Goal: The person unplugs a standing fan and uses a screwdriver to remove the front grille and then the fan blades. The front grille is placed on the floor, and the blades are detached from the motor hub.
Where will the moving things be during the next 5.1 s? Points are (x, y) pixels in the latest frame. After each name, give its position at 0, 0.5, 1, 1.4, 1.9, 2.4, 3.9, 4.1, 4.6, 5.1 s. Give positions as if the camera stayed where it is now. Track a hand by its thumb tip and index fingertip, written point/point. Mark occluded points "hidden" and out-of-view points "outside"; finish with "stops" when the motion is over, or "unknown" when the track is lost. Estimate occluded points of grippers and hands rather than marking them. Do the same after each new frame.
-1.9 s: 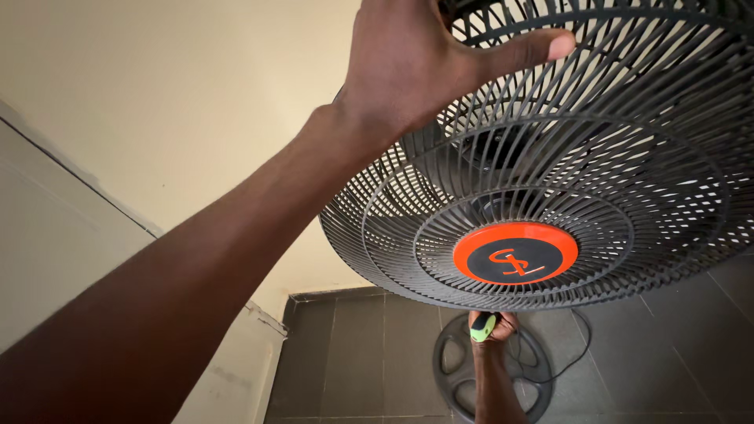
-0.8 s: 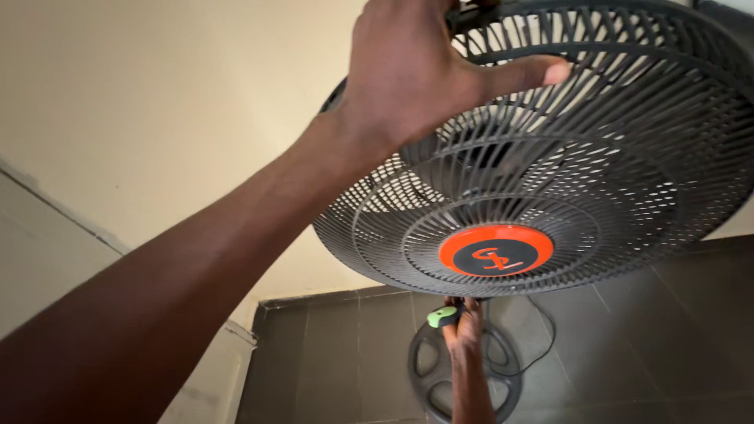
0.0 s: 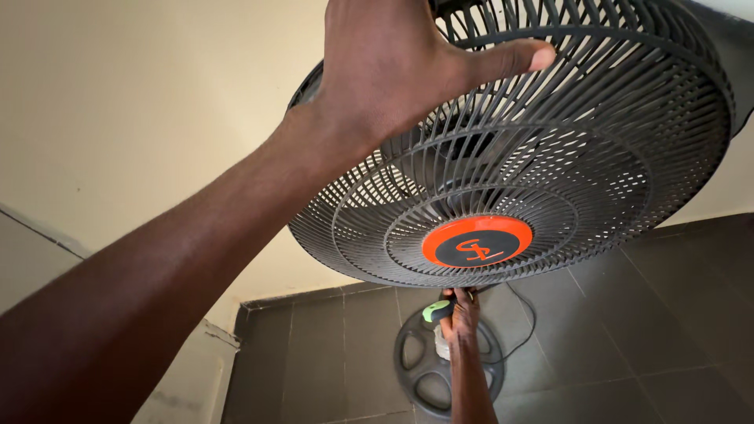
black front fan grille with orange badge: (495, 159) (498, 159) (511, 170) (510, 159) (500, 160) (494, 155) (583, 233) (595, 226) (535, 215) (477, 271)
green and black screwdriver: (438, 311) (448, 313) (449, 316) (450, 318) (451, 322) (456, 317) (461, 329) (484, 339) (537, 418) outside
screwdriver shaft: hidden hidden hidden hidden (500, 316) (498, 298) hidden hidden (575, 381) (605, 406)
left hand: (541, 69)/(457, 12) (529, 67)/(460, 9) (564, 71)/outside (563, 47)/outside outside (253, 115)/(260, 131) (369, 175)/(356, 228) (407, 140)/(384, 212) (304, 155)/(328, 216) (160, 321)/(238, 330)
right hand: (454, 284)/(466, 282) (473, 284)/(469, 287) (491, 259)/(469, 246) (486, 260)/(468, 251) (473, 295)/(472, 294) (467, 286)/(469, 282) (487, 294)/(475, 291) (503, 305)/(492, 300) (531, 356)/(525, 357) (537, 370)/(530, 369)

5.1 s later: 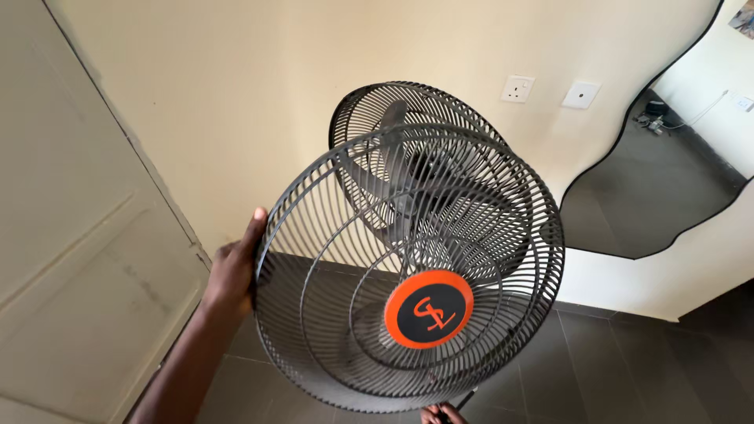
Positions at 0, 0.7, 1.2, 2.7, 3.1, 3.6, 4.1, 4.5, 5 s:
black front fan grille with orange badge: (412, 271) (498, 329) (337, 370) (300, 394) (274, 395) (284, 392) (285, 401) (281, 395) (279, 401)
green and black screwdriver: (448, 412) outside outside (373, 377) (364, 371) (361, 352) (365, 358) (350, 342) (350, 335)
screwdriver shaft: (465, 399) (505, 422) outside (371, 325) (367, 316) (350, 319) (366, 313) (329, 318) (329, 314)
left hand: (256, 216)/(280, 237) (297, 265)/(318, 288) (287, 384)/(291, 390) (341, 380)/(324, 368) (327, 367)/(305, 373) (327, 357)/(305, 361) (325, 344)/(308, 353) (317, 349)/(296, 352) (314, 352)/(297, 355)
right hand: (433, 363)/(429, 361) (444, 422)/(442, 418) outside (352, 355)/(352, 354) (340, 351)/(335, 348) (337, 353)/(337, 348) (339, 342)/(335, 341) (321, 348)/(319, 344) (329, 352)/(326, 347)

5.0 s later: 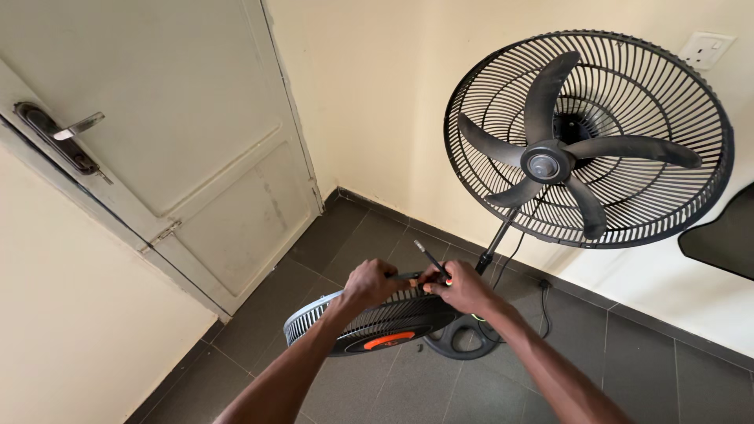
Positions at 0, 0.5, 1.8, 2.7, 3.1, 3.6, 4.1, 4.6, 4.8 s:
black front fan grille with orange badge: (375, 323) (368, 327) (383, 338) (360, 357) stops
green and black screwdriver: (448, 280) (456, 314) (436, 401) (415, 412) (437, 391) (450, 404) (439, 396) (444, 413) (444, 409)
screwdriver shaft: (430, 257) (465, 266) (445, 366) (412, 377) (435, 358) (447, 374) (436, 368) (444, 380) (447, 379)
left hand: (413, 286)/(396, 286) (404, 300)/(397, 293) (390, 384)/(392, 380) (388, 364)/(393, 360) (401, 362)/(404, 359) (409, 390)/(414, 390) (422, 381)/(426, 376) (423, 390)/(425, 389) (425, 396)/(422, 391)
right hand: (426, 291)/(424, 286) (433, 289)/(430, 272) (432, 366)/(429, 376) (402, 388)/(405, 395) (427, 369)/(426, 366) (439, 387)/(439, 381) (426, 377)/(424, 379) (437, 390)/(434, 392) (438, 391)/(435, 389)

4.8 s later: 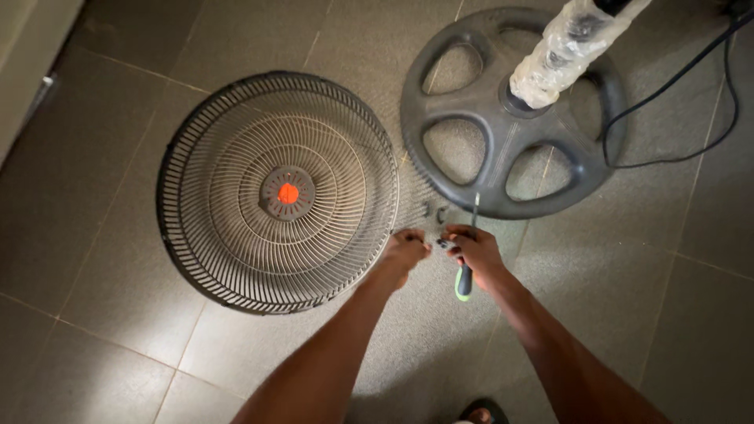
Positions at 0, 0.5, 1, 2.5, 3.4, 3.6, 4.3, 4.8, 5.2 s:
green and black screwdriver: (465, 269) (455, 264) (700, 354) hidden hidden hidden hidden hidden hidden
screwdriver shaft: (475, 213) (488, 215) outside hidden hidden hidden hidden hidden hidden
small black clip: (444, 243) (443, 267) stops
small black clip: (416, 239) (424, 269) (452, 373) stops
left hand: (429, 248)/(422, 235) (415, 244)/(415, 236) (385, 246)/(385, 205) unknown
right hand: (454, 238)/(449, 232) (453, 245)/(451, 236) (696, 326)/(729, 294) unknown

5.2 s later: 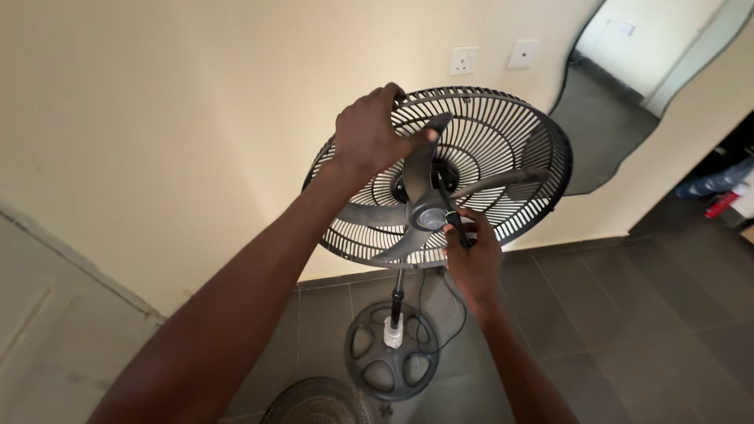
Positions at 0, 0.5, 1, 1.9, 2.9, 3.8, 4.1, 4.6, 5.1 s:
left hand: (431, 143)/(397, 97) (416, 152)/(402, 114) (420, 147)/(404, 113) (416, 147)/(406, 115) (417, 149)/(404, 117) (408, 143)/(401, 111) (408, 143)/(402, 114) (408, 146)/(402, 115) (403, 148)/(403, 114)
right hand: (447, 226)/(456, 212) (445, 234)/(461, 212) (445, 231)/(458, 209) (442, 232)/(458, 211) (440, 229)/(453, 211) (436, 232)/(455, 221) (439, 224)/(452, 218) (440, 233)/(446, 232) (439, 231)/(443, 229)

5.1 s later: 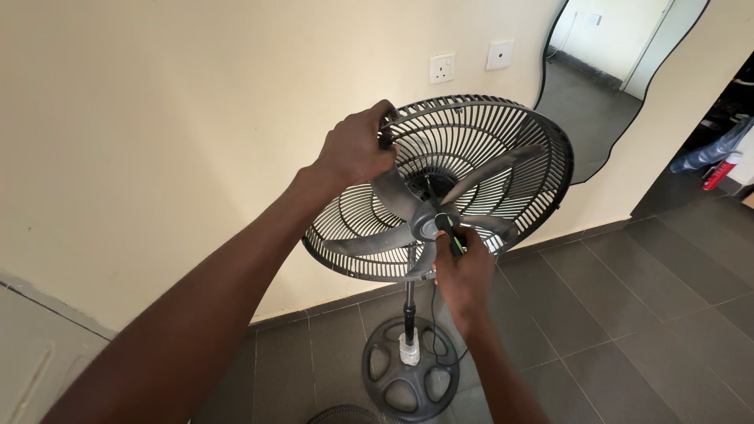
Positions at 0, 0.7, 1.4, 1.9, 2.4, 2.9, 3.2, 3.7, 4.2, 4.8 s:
green and black screwdriver: (449, 231) (442, 225) (443, 225) (451, 292) (467, 356) (486, 349) (501, 310) (482, 266) (511, 300) (525, 291)
screwdriver shaft: (432, 197) (432, 194) (430, 193) (447, 227) (430, 234) (438, 248) (455, 235) (428, 186) (426, 280) (461, 292)
left hand: (394, 152)/(390, 119) (383, 146)/(384, 103) (382, 145)/(382, 107) (397, 146)/(377, 89) (444, 262)/(453, 275) (444, 263)/(456, 271) (458, 238)/(483, 253) (429, 187)/(447, 202) (437, 285)/(437, 274) (465, 303)/(477, 282)
right hand: (441, 233)/(445, 231) (436, 229)/(449, 230) (439, 231)/(445, 231) (459, 295)/(445, 280) (474, 325)/(450, 338) (494, 328)/(482, 357) (497, 318)/(494, 313) (467, 266)/(463, 270) (511, 286)/(488, 280) (507, 312)/(498, 272)

